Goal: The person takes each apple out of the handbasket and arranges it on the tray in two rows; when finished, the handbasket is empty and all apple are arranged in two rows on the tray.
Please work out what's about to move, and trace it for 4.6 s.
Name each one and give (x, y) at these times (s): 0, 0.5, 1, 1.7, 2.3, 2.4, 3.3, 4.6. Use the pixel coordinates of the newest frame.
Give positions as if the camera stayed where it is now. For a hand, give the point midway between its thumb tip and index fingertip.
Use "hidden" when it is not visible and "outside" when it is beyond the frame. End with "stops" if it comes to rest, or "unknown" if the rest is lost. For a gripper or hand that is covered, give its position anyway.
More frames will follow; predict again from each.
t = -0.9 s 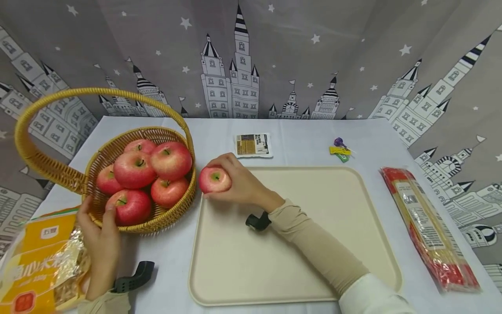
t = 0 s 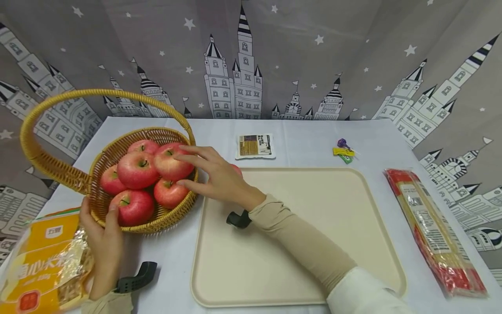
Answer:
red apple: (173, 161) (172, 161) (174, 165) (266, 175) (269, 182) stops
red apple: (138, 169) (138, 169) (138, 169) (138, 169) (138, 169) (138, 169) (138, 169) (286, 164)
right hand: (170, 171) (147, 167) (160, 172) (250, 179) (254, 184) (255, 183) (149, 176) (269, 167)

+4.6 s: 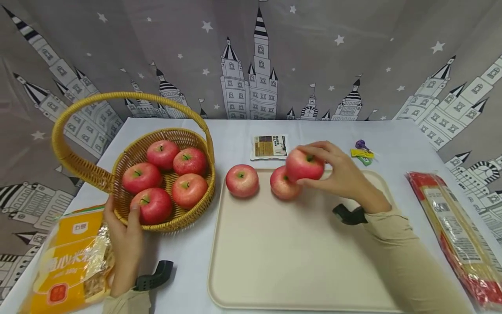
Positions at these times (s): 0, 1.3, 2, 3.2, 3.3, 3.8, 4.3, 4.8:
red apple: (304, 166) (331, 184) stops
orange-red apple: (190, 191) (190, 191) (185, 193) (378, 174) (380, 182) (380, 188) stops
right hand: (287, 169) (219, 174) (169, 194) (360, 168) (364, 176) (360, 164) (254, 165) (163, 189)

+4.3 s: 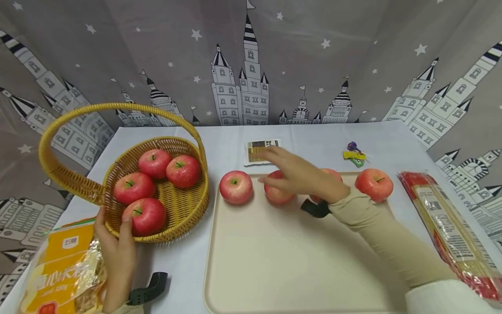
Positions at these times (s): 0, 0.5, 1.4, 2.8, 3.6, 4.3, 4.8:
red apple: (144, 217) (144, 217) (155, 203) (228, 261) stops
red apple: (184, 171) (184, 171) (184, 171) (184, 171) (175, 177) (191, 186) (278, 238)
right hand: (248, 169) (156, 198) (140, 203) (165, 199) (161, 174) (178, 192) (263, 244)

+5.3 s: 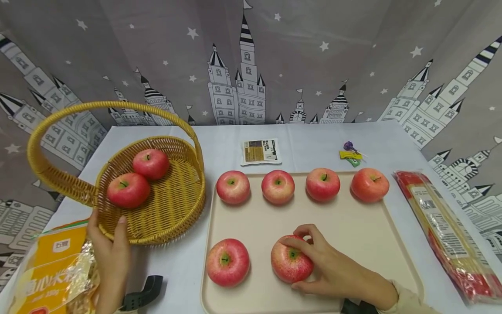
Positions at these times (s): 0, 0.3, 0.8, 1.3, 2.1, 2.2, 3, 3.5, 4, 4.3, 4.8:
red apple: (129, 190) (129, 190) (129, 190) (129, 190) (128, 191) (128, 190) (141, 218) (151, 214) (245, 200) (329, 216) (349, 255)
right hand: (277, 262) (273, 264) (256, 213) (160, 169) (124, 172) (123, 177) (122, 211) (126, 215) (228, 203) (310, 216) (331, 249)

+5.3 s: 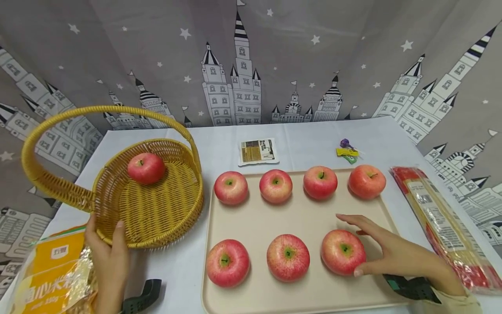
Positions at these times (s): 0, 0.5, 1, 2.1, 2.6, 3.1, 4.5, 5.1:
red apple: (146, 168) (146, 168) (146, 168) (127, 182) (124, 192) (124, 196) (148, 224) hidden
right hand: (333, 238) (280, 182) (158, 165) (132, 173) (129, 181) (126, 189) (126, 223) unknown

